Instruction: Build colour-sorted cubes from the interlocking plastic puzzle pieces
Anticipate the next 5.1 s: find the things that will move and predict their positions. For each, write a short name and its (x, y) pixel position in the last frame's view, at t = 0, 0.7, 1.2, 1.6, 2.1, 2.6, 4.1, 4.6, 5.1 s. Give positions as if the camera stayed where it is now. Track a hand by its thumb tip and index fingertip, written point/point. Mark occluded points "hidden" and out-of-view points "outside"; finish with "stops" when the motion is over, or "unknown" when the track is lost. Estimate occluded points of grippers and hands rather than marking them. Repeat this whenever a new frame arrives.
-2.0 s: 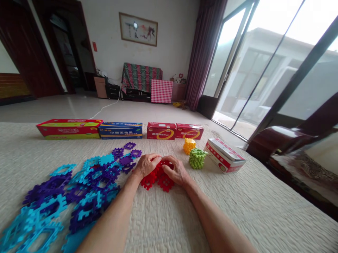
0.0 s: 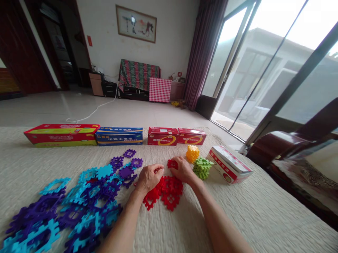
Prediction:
red puzzle piece: (172, 164) (175, 158) (175, 158) (175, 158) hidden hidden hidden hidden hidden
red puzzle piece: (175, 185) (175, 185) (177, 182) (175, 166) (173, 156) (175, 158) (175, 158) hidden hidden
red puzzle piece: hidden hidden hidden (168, 183) (168, 183) (168, 183) (173, 173) (176, 157) (176, 158)
right hand: (173, 168)/(170, 161) (174, 175)/(171, 167) (179, 188)/(172, 178) (175, 174)/(172, 161) (176, 162)/(171, 151) (178, 169)/(172, 162) (178, 177)/(175, 176) (178, 162)/(175, 158) (181, 191)/(168, 182)

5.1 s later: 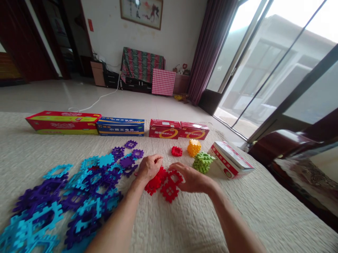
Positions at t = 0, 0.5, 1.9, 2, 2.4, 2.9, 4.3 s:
red puzzle piece: (175, 177) (174, 174) (174, 173) (174, 172) (175, 150) stops
red puzzle piece with cross cutouts: (170, 191) (170, 191) (170, 191) (170, 191) (170, 191) (170, 191) (176, 193)
right hand: (181, 183)/(169, 173) (182, 178)/(168, 175) (179, 179)/(173, 169) (179, 178)/(174, 173) (180, 156)/(174, 147) (172, 152)/(175, 143) (167, 194)/(165, 178)

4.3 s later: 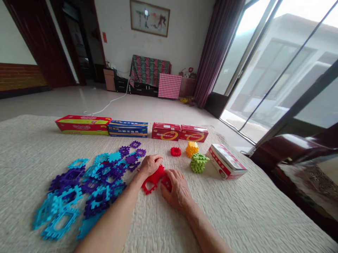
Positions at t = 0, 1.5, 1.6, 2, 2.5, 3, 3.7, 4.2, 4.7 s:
red puzzle piece with cross cutouts: (167, 183) (178, 177) (179, 177) (178, 176) (179, 175) (176, 175) (178, 169) (176, 165) (178, 171)
red square frame puzzle piece: (149, 186) hidden hidden (160, 191) stops
left hand: (160, 159)/(164, 159) (159, 171)/(161, 166) stops
right hand: (164, 187)/(162, 173) (174, 178)/(173, 167) (174, 177)/(174, 167) (175, 178)/(174, 167) (175, 178)/(174, 167) (175, 178)/(174, 168) (182, 171)/(178, 167) (182, 160)/(178, 158) (184, 168)/(179, 165)

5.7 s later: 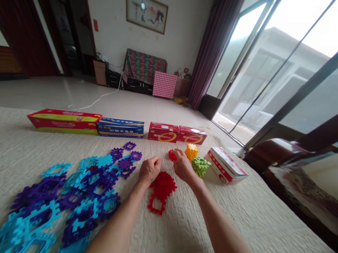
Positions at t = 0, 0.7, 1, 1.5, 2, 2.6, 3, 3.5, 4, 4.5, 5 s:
red puzzle piece: hidden (165, 182) (166, 182) (174, 170) (174, 171) (174, 152) stops
red solid puzzle piece: hidden hidden hidden hidden (166, 185) (166, 185) (166, 185) (165, 188) (167, 181) (174, 152) (173, 152)
left hand: (161, 160)/(161, 164) (157, 156)/(159, 161) stops
right hand: (178, 162)/(171, 153) (174, 169)/(169, 164) (166, 185)/(163, 181) (177, 167)/(173, 164) (178, 177)/(172, 171) (176, 156)/(171, 152) (177, 160)/(170, 155) (170, 196)/(159, 182) (171, 186)/(164, 174) (178, 155)/(174, 147) (171, 155)/(174, 146)

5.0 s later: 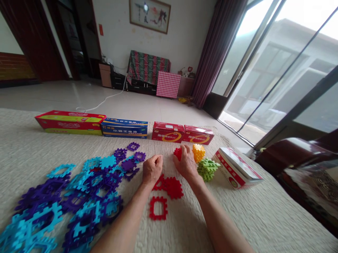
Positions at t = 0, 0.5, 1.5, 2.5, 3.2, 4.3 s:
red solid puzzle piece: (178, 153) (175, 154) (170, 157) (172, 161) (161, 159) (165, 170)
left hand: (161, 157)/(164, 161) (161, 157)/(164, 160) (160, 157)/(163, 157) (167, 167)/(171, 157) (158, 159)/(159, 154) (157, 159)/(161, 156)
right hand: (176, 156)/(178, 147) (178, 156)/(176, 149) (183, 156)/(178, 151) (177, 164)/(170, 155) (179, 164)/(176, 148) (179, 162)/(180, 154)

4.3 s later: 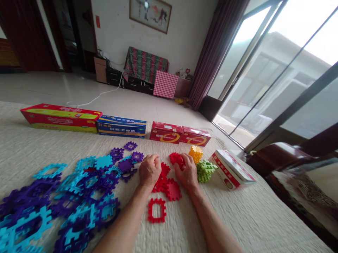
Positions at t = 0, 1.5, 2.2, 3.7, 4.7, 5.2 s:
red puzzle piece: (176, 160) (174, 155) (173, 154) (172, 160) (170, 156) (177, 151)
right hand: (177, 163)/(179, 155) (172, 158)/(175, 151) (172, 155)/(173, 152) (176, 165)/(169, 155) (171, 161)/(168, 155) (174, 155)/(175, 148)

